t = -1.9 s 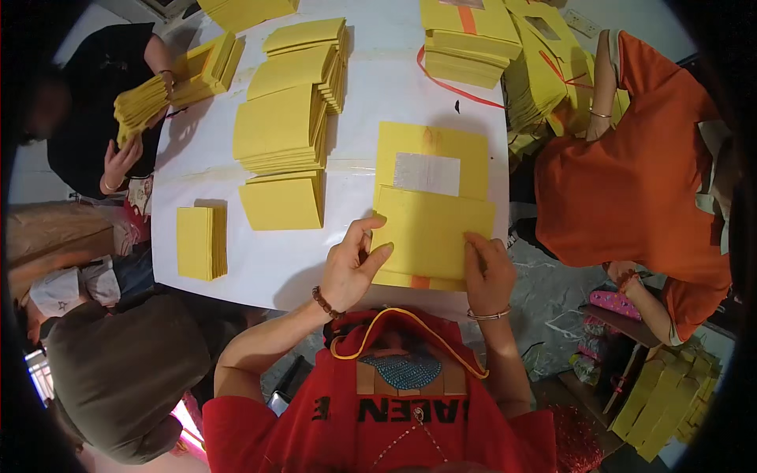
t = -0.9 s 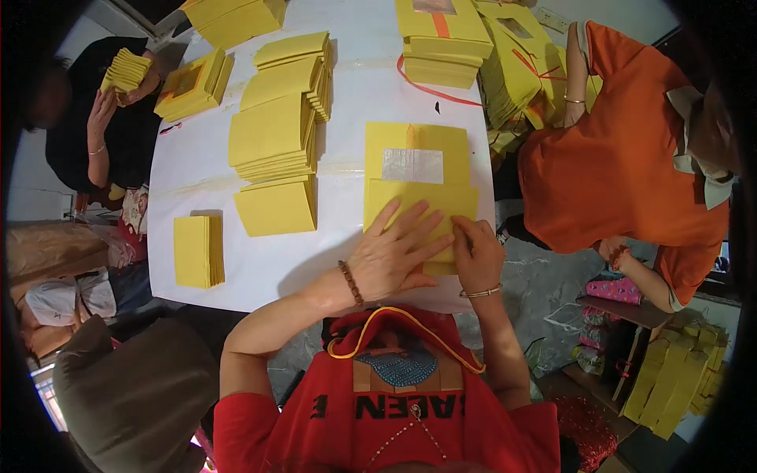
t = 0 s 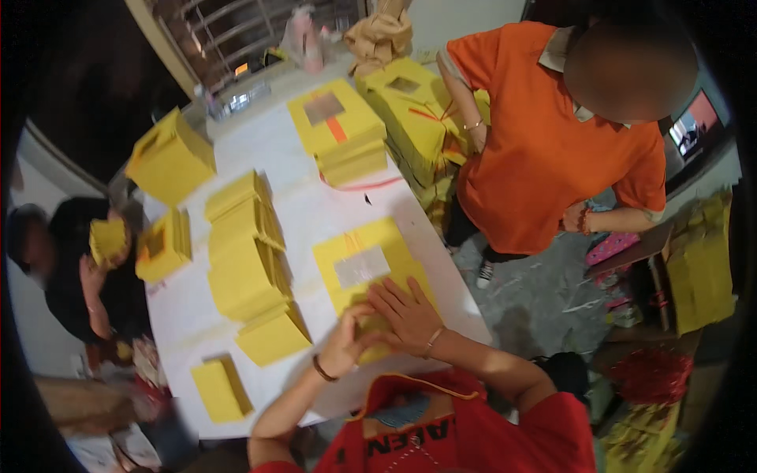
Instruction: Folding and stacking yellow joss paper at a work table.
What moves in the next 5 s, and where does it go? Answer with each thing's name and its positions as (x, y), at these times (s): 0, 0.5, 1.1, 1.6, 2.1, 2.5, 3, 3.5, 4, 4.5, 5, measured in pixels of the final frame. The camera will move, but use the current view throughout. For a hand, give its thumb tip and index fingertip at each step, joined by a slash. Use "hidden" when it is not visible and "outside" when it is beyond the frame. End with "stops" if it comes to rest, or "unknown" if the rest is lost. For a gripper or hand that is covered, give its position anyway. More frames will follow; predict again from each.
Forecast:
yellow joss paper packet: (381, 310) (379, 296) (375, 305) (376, 304) (371, 308) (386, 297) (320, 360) (282, 326) (282, 324) hidden hidden
small stack of folded yellow joss paper: (272, 336) (272, 336) (272, 336) (272, 336) (272, 336) (272, 336) (272, 336) (272, 336) (272, 336) (282, 326) (292, 354)
left hand: (383, 342)/(374, 307) (381, 339)/(366, 292) (385, 344)/(378, 300) (387, 342)/(379, 297) (385, 345)/(378, 307) (410, 328)/(403, 298) (306, 379)/(302, 357) (287, 346)/(287, 324) (290, 341)/(277, 322) (275, 333)/(245, 332) (290, 364)/(275, 351)
right hand: (378, 336)/(376, 290) (371, 334)/(369, 294) (381, 328)/(372, 289) (386, 332)/(377, 287) (386, 335)/(376, 286) (411, 308)/(400, 257) (470, 249)/(466, 224) (466, 262)/(461, 247) (422, 348)/(412, 332) (313, 335)/(310, 312) (318, 347)/(308, 315)

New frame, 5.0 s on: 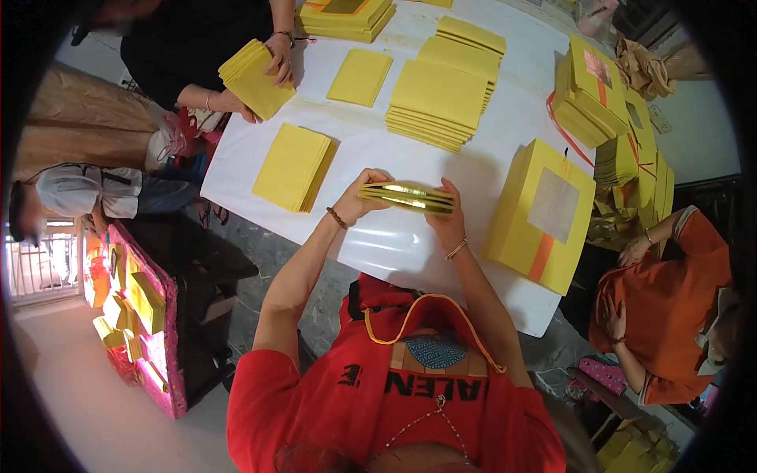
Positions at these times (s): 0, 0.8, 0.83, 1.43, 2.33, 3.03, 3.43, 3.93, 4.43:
small stack of folded yellow joss paper: (407, 196) (413, 174) (413, 174) (412, 172) stops
left hand: (389, 202)/(386, 179) (412, 186)/(416, 163) (412, 189)/(416, 165) (400, 210)/(413, 181) (396, 187)/(404, 172) (477, 217)/(481, 207) (511, 263)/(511, 254) (517, 245)/(511, 239) (518, 247)/(510, 240)
right hand: (423, 211)/(443, 179) (426, 182)/(439, 174) (426, 183)/(438, 174) (410, 200)/(418, 176) (406, 199)/(419, 171) (577, 268)/(580, 252) (562, 257)/(555, 253) (580, 273)/(557, 257) (561, 276)/(558, 255)

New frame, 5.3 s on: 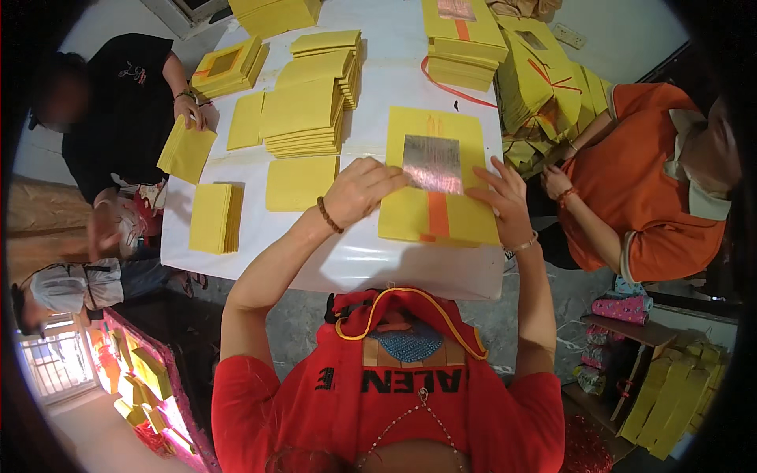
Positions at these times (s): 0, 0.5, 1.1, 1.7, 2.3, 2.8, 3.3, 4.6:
yellow joss paper packet: (435, 183) (437, 209) (432, 189) (432, 187) (431, 185) (431, 187) (432, 180) (429, 173)
left hand: (386, 190)/(405, 180) (386, 213)/(386, 208) (389, 202)/(383, 180) (389, 200)/(382, 170) (424, 251)/(440, 212) (422, 265)/(440, 222) (406, 220)/(412, 185) (438, 209)/(441, 179)
right hand: (479, 203)/(474, 186) (469, 240)/(467, 223) (464, 219)/(469, 196) (463, 210)/(468, 191) (463, 205)/(469, 188) (452, 202)/(466, 169) (419, 212)/(427, 178) (510, 178)/(521, 147)

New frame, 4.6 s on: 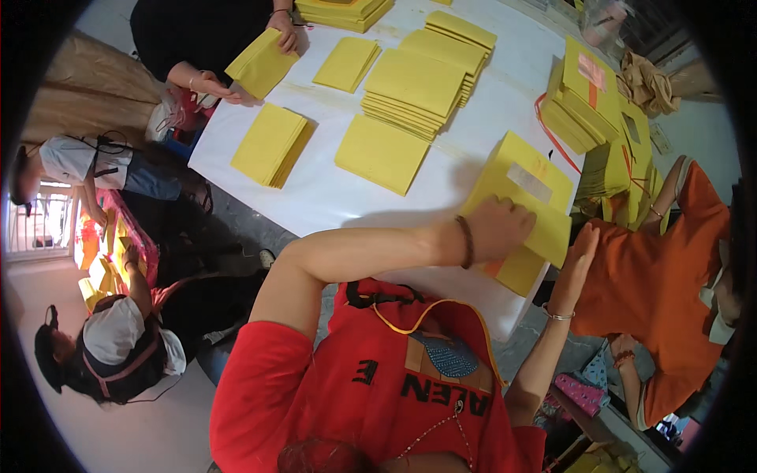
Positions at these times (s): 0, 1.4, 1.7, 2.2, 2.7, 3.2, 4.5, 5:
yellow joss paper packet: (520, 213) (379, 152) (384, 147) stops
yellow joss paper packet: hidden (511, 209) (511, 209) (512, 209) (515, 204) (515, 209) (503, 225) (502, 225)
left hand: (504, 244)/(519, 219) (372, 182)/(391, 162) (377, 179)/(397, 157) (465, 256)/(480, 242) (474, 234)/(470, 228) (479, 226)/(484, 216) (466, 211)/(468, 204) (473, 212)/(470, 186)
right hand: (576, 250)/(593, 226) (532, 251)/(542, 233) (520, 250)/(527, 236) (521, 246)/(523, 237) (552, 245)/(523, 243) (520, 249)/(530, 231) (535, 257)/(543, 243) (527, 251)/(535, 239)

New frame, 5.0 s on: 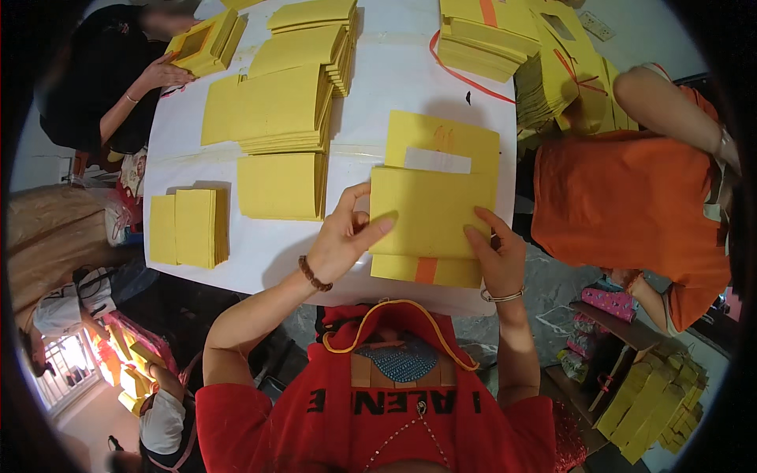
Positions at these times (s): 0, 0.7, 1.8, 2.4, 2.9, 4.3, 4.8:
yellow joss paper packet: (431, 215) (431, 210) (429, 209) (425, 210) (426, 214) (347, 209) (288, 180)
left hand: (386, 222)/(376, 191) (385, 222)/(365, 180) (430, 290)/(462, 237) (437, 281)/(450, 230) (406, 218)/(416, 164) (324, 220)/(332, 193) (291, 199)/(300, 173)
right hand: (470, 232)/(477, 212) (468, 228)/(474, 209) (466, 223)/(474, 206) (430, 226)/(449, 173) (405, 247)/(426, 181) (512, 239)/(522, 199) (331, 234)/(329, 207)

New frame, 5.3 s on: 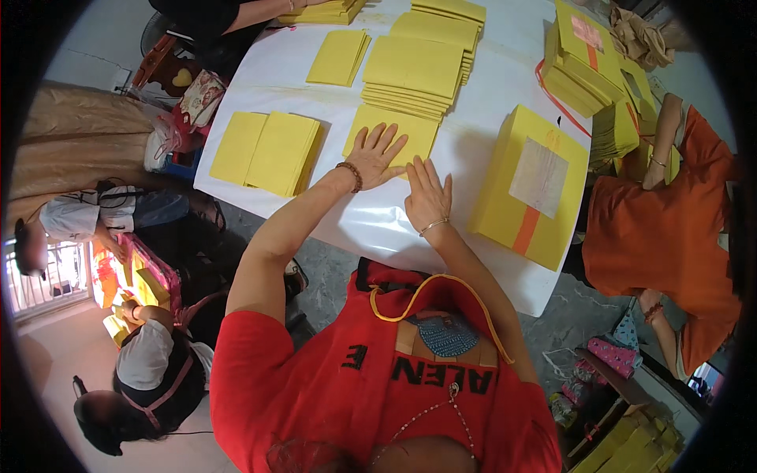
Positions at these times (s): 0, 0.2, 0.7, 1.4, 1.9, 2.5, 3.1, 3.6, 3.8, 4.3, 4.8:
yellow joss paper packet: (536, 189) (536, 189) (536, 189) (536, 186) (534, 187) (529, 222) (526, 204) (529, 204) (525, 204) (530, 203) (524, 203)
left hand: (401, 171)/(403, 139) (394, 163)/(405, 142) (407, 146)/(408, 135) (498, 223)/(496, 216) (497, 196)/(492, 197) (472, 228)/(505, 225) (499, 199)/(498, 193) (486, 212)/(482, 165) (482, 207)/(481, 175) (489, 211)/(499, 183) (509, 260)/(540, 225)
right hand: (419, 193)/(416, 162) (413, 194)/(410, 165) (557, 211)/(558, 192) (574, 206)/(552, 200) (555, 219)/(550, 203) (547, 263)/(547, 250) (552, 228)/(559, 210) (547, 230)/(557, 207) stops

